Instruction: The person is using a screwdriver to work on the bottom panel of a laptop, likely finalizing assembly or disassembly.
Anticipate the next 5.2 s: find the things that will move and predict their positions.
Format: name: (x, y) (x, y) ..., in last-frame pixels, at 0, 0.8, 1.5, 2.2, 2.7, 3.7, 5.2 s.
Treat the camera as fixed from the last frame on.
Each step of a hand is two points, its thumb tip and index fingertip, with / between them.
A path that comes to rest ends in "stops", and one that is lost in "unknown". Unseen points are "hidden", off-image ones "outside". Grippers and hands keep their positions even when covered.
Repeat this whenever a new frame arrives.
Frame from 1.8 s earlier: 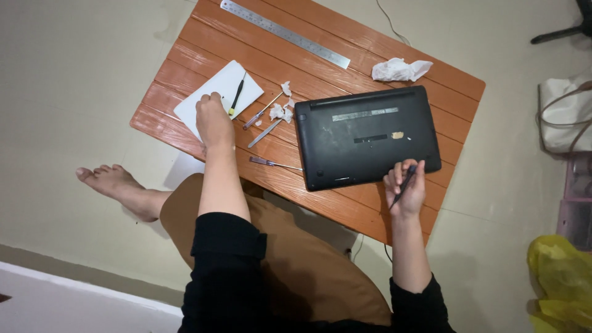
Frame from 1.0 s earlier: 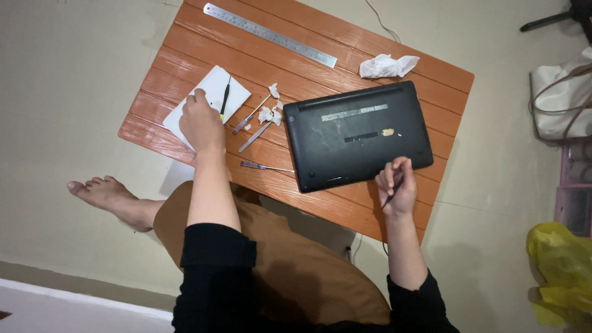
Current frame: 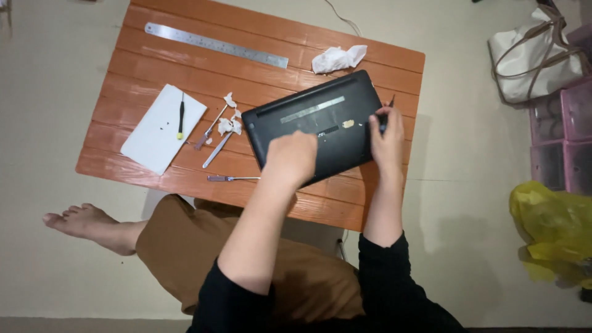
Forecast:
black laptop: (314, 130) (308, 139) (311, 126) (300, 120) stops
black screwdriver with blue cap: (386, 117) (386, 118) (392, 121) (381, 128) (335, 136) (349, 134) (345, 132)
left hand: (302, 150)/(309, 157) (280, 154)/(280, 145) (277, 122)/(275, 109) (311, 142)/(314, 125) (319, 146)/(318, 128) (324, 138)/(326, 120) (323, 143)/(327, 121)
right hand: (371, 116)/(377, 114) (356, 127)/(376, 118) (362, 129)/(383, 120) (365, 128)/(366, 121) (321, 144)/(322, 140) (330, 140)/(333, 139) (326, 141)/(329, 140)

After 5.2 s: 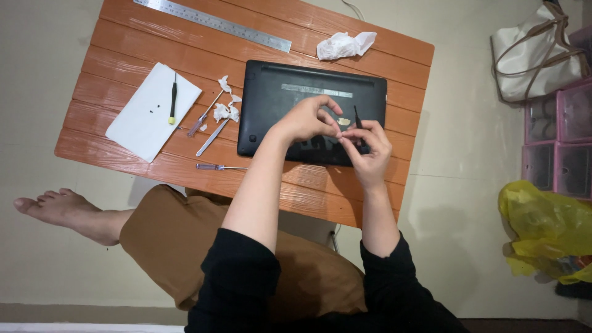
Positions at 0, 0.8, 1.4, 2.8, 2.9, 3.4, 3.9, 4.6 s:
black screwdriver with blue cap: (359, 127) (381, 137) (365, 160) (349, 152) stops
left hand: (335, 137)/(339, 115) (359, 150)/(362, 125) (334, 128)/(345, 116) (318, 146)/(336, 110) (318, 147)/(336, 111) (317, 146)/(337, 110) (317, 145)/(336, 109) (329, 133)/(336, 107)
right hand: (339, 135)/(342, 134) (361, 151)/(366, 148) (353, 163)/(355, 162) (342, 160)/(341, 159) stops

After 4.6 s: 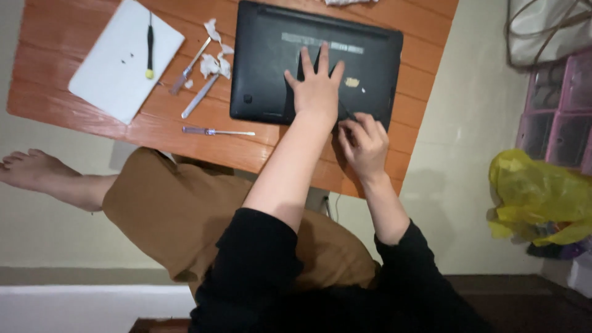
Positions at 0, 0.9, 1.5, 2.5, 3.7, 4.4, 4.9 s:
left hand: (330, 93)/(339, 61) (324, 96)/(339, 59) (327, 94)/(338, 59) (324, 100)/(335, 61) (322, 97)/(334, 61) (319, 97)/(333, 60) (321, 117)/(333, 53)

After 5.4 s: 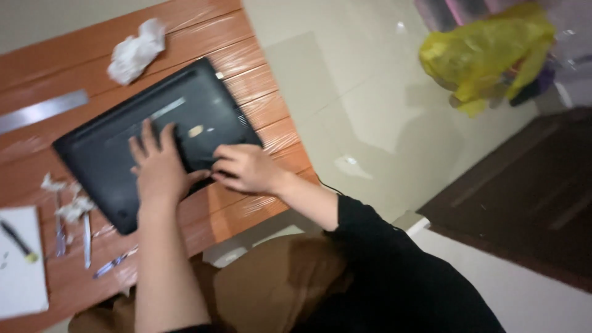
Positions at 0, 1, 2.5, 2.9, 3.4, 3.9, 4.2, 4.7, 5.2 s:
black screwdriver with blue cap: (209, 159) (207, 158) (205, 166) (209, 169) (226, 115) (233, 170) (242, 169) (228, 181) (226, 180)
right hand: (215, 174)/(220, 171) (213, 172)/(221, 170) (210, 182)/(209, 178) (209, 179)/(213, 178) (229, 155)/(217, 114) (214, 170)/(208, 150) (234, 168)/(223, 168) (213, 184)/(215, 183) (212, 183)/(213, 182)

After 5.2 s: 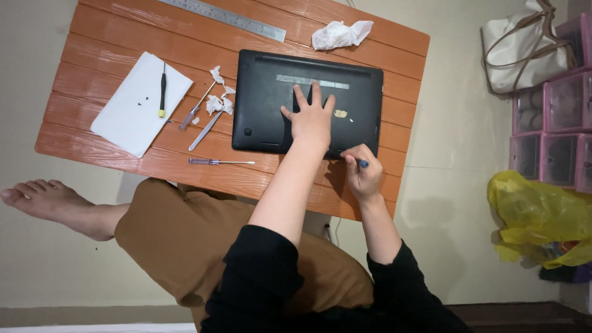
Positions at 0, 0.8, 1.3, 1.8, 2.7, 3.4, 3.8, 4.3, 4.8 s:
left hand: (317, 146)/(328, 98) (310, 139)/(329, 98) (308, 134)/(328, 98) (309, 137)/(328, 99) (313, 143)/(326, 98) (318, 149)/(327, 98) (316, 148)/(326, 99) (311, 142)/(327, 99) (315, 131)/(329, 99)
right hand: (349, 155)/(341, 155) (340, 150)/(353, 137) (337, 152)/(346, 147) (351, 152)/(355, 134) (349, 152)/(366, 152) (347, 152)/(362, 141) (351, 157)/(354, 151) (350, 154)/(362, 157) (352, 160)/(352, 151)

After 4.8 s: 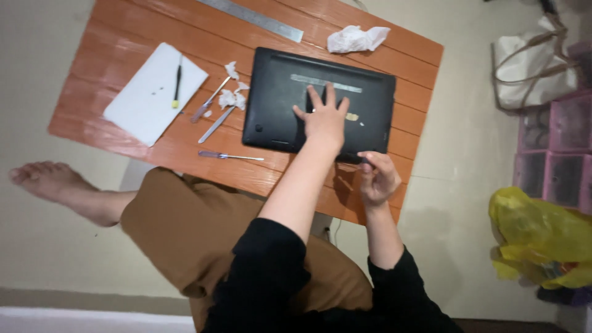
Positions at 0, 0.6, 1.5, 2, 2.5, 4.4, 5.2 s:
black screwdriver with blue cap: (361, 161) (382, 157) (355, 162) (367, 157) (375, 153) (363, 160) (411, 156)
left hand: (328, 131)/(344, 101) (327, 114)/(324, 87) (159, 94)/(150, 80) (169, 89)/(160, 80) (163, 94)/(167, 81) (93, 186)/(54, 173) (352, 124)/(367, 102)
right hand: (365, 162)/(365, 154) (397, 156)/(397, 148) (367, 151)/(367, 146) (367, 153)/(368, 146) (370, 154)/(377, 146) (359, 160)/(361, 152) (428, 145)/(420, 140)

